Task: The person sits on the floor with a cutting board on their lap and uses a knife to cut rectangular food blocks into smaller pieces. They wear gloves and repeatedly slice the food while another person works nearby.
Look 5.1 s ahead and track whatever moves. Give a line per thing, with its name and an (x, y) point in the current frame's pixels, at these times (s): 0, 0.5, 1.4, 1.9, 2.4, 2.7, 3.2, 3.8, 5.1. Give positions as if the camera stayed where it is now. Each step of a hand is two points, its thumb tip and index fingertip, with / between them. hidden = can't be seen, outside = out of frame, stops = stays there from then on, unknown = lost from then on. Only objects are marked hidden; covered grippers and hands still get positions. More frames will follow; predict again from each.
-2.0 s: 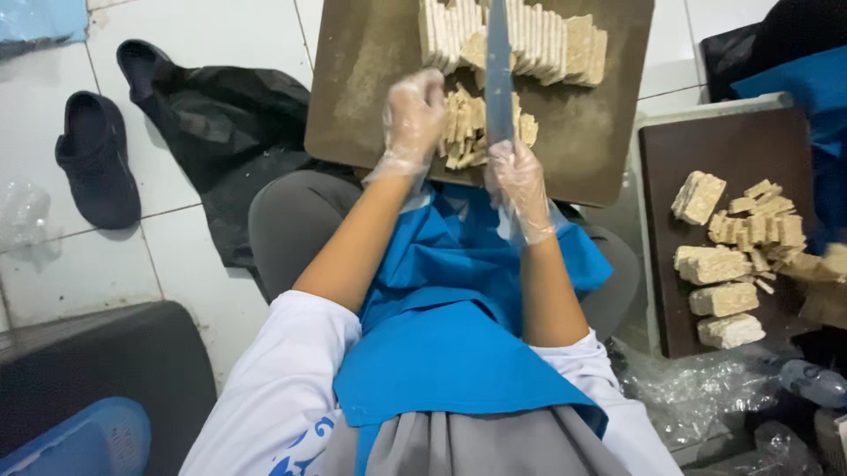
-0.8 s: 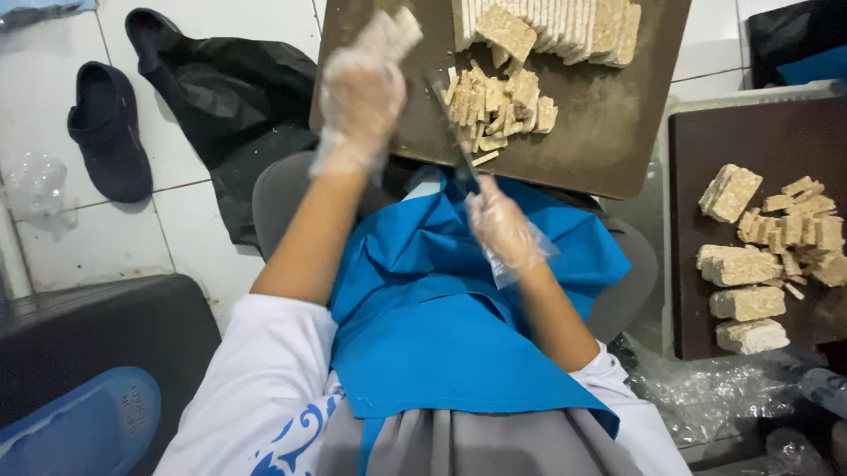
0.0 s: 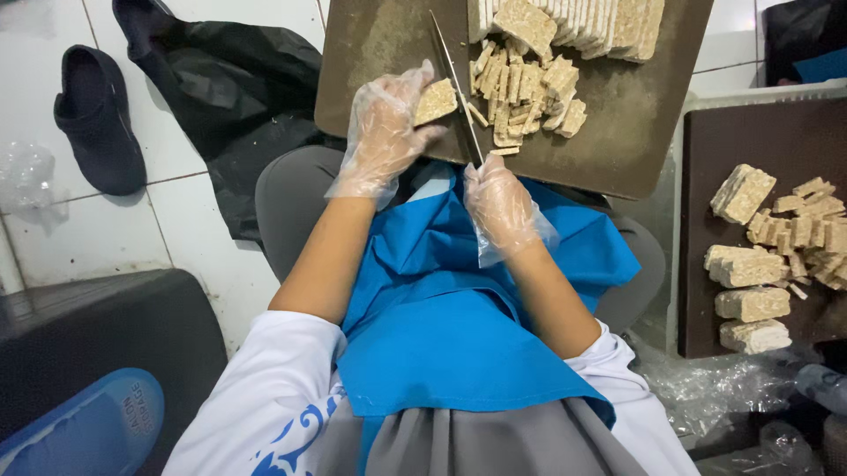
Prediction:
kitchen knife with white handle: (462, 106) (459, 106) (450, 104) (450, 99) (442, 95) (445, 107) (443, 99) (438, 95) (431, 114)
stack of tempeh slices: (434, 102) (433, 104) (427, 104) (432, 99) (431, 100) (430, 107) (427, 108) (426, 109) (420, 115)
left hand: (439, 133)/(426, 73) (435, 124)/(435, 72) (426, 106)/(427, 78) (422, 104)/(429, 80) (417, 94)/(421, 78) (420, 103)/(424, 86) (417, 101)/(420, 88) (415, 102)/(418, 91) (415, 107)/(418, 92)
right hand: (469, 166)/(486, 170) (467, 167)/(491, 178) (460, 162)/(483, 171) (457, 147)/(478, 158) (445, 140)/(468, 148) (455, 160)/(477, 172) (449, 145)/(471, 152) (443, 131)/(464, 139) (437, 164)/(460, 170)

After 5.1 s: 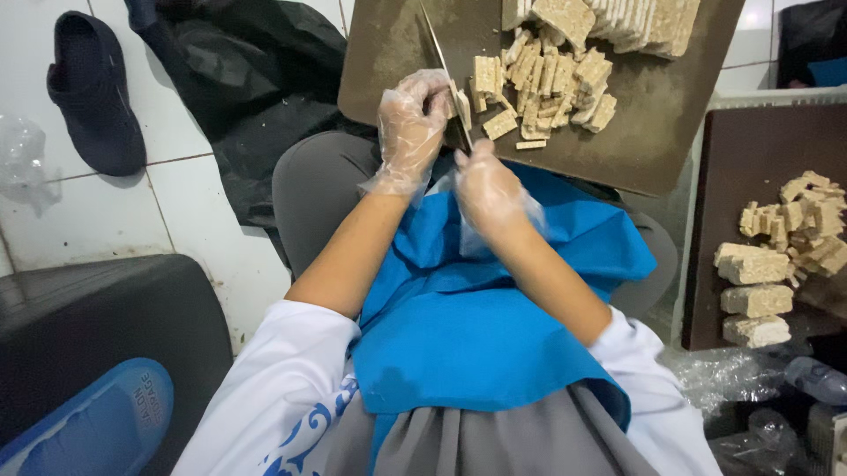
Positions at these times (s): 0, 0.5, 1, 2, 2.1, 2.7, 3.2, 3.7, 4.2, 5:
kitchen knife with white handle: (455, 103) (462, 109) (460, 86) (463, 108) (462, 111) (444, 86) (566, 69) (642, 54) (643, 51) (563, 91)
stack of tempeh slices: (513, 13) (513, 13) (513, 13) (513, 13) (513, 13) (513, 13) (513, 13) outside outside outside
left hand: (442, 96)/(446, 80) (433, 98)/(440, 80) (433, 96)/(436, 78) (439, 93)/(434, 79) (438, 94)/(436, 80) (440, 96)/(438, 75) (475, 57)/(491, 36) outside outside/(551, 1) outside
right hand: (460, 155)/(482, 162) (471, 164)/(491, 171) (467, 131)/(484, 140) (475, 159)/(489, 164) (475, 163)/(489, 167) (456, 135)/(471, 140) (557, 132)/(555, 113) (601, 121)/(610, 100) (601, 120)/(611, 95) (559, 165)/(563, 127)

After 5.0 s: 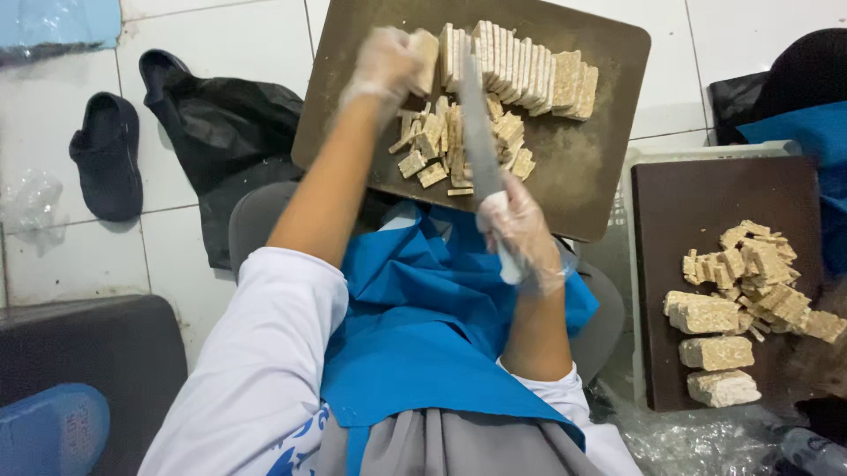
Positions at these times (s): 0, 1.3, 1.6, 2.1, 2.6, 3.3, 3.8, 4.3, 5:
kitchen knife with white handle: (480, 145) (421, 154) (418, 154) (407, 153) (403, 140) (402, 141) (399, 149) (396, 156) (413, 150)
stack of tempeh slices: (422, 61) (378, 145) (375, 145) (371, 144) (368, 142) (365, 143) (365, 144) (361, 149) (362, 142)
left hand: (409, 66)/(417, 62) (385, 170)/(376, 124) (388, 169)/(377, 122) (380, 158)/(380, 127) (373, 151)/(375, 129) (368, 145)/(374, 126) (369, 147)/(375, 128) (365, 147)/(369, 131) (385, 168)/(364, 127)
right hand: (483, 205)/(487, 175) (426, 205)/(444, 214) (422, 204)/(443, 212) (414, 207)/(438, 213) (410, 179)/(428, 189) (406, 184)/(423, 193) (403, 200)/(426, 207) (405, 202)/(427, 208) (421, 204)/(436, 211)

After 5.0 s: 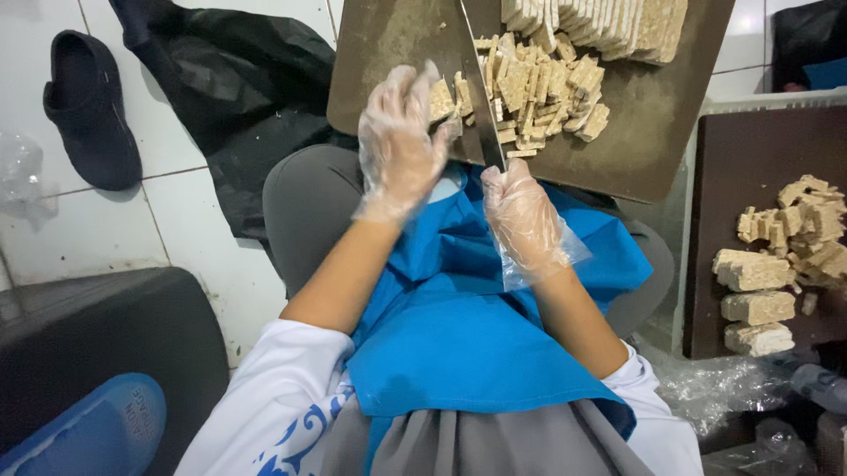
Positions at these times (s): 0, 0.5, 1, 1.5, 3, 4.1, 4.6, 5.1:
kitchen knife with white handle: (482, 106) (449, 148) (462, 111) (461, 115) (446, 97) (445, 109) (450, 120) (441, 102)
stack of tempeh slices: (439, 100) (397, 88) (440, 103) (439, 108) (433, 107) (430, 110) stops
left hand: (451, 127)/(430, 78) (400, 105)/(381, 59) (437, 117)/(435, 75) (432, 112)/(441, 88) (423, 99)/(426, 87) (425, 106)/(427, 90) (423, 102)/(420, 90) (414, 99)/(412, 86)
right hand: (490, 170)/(502, 176) (458, 201)/(475, 209) (468, 167)/(488, 173) (467, 171)/(490, 179) (454, 142)/(473, 147) (451, 163)/(474, 170) (465, 179)/(474, 181) (451, 141)/(466, 148)

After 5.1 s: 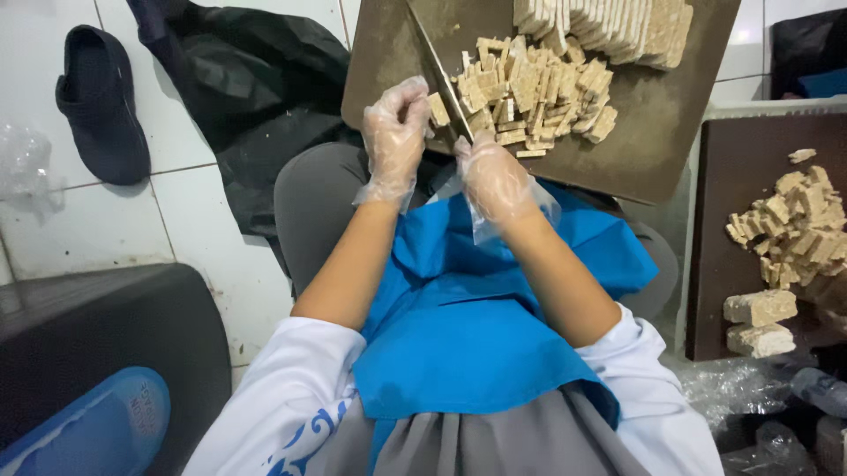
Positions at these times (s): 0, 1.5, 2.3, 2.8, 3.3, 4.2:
kitchen knife with white handle: (451, 99) (454, 120) (548, 91) (658, 70) (660, 73) (455, 142)
stack of tempeh slices: (529, 16) (529, 16) (529, 16) outside outside (395, 20)
left hand: (425, 96)/(423, 83) (433, 107)/(431, 93) (477, 72)/(489, 47) outside (543, 5)/outside (401, 33)/outside
right hand: (461, 138)/(476, 146) (469, 168)/(485, 177) (542, 146)/(538, 147) (626, 121)/(627, 105) (629, 123)/(634, 105) (482, 171)/(482, 195)

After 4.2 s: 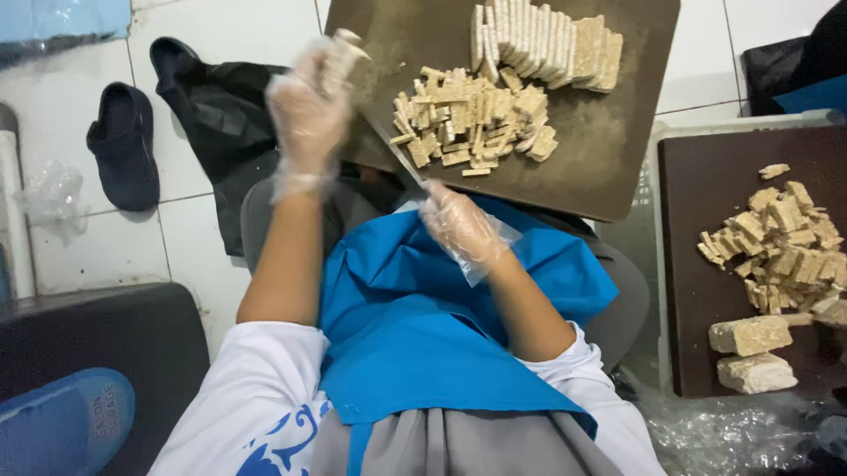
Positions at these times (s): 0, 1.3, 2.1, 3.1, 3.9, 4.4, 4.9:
kitchen knife with white handle: (401, 161) (432, 126) (425, 138) (416, 119) (415, 128) (419, 135) (416, 127)
stack of tempeh slices: (340, 61) (406, 123) (404, 127) (404, 128) (402, 130) stops
left hand: (336, 68)/(329, 40) (412, 150)/(390, 90) (392, 131)/(399, 106) (391, 124)/(395, 106) (390, 126)/(394, 112) stops
right hand: (427, 186)/(428, 208) (439, 183)/(452, 181) (441, 196)/(461, 205) (420, 164)/(439, 168) (421, 180)/(444, 187) (431, 190)/(453, 197) (425, 179)/(447, 188)

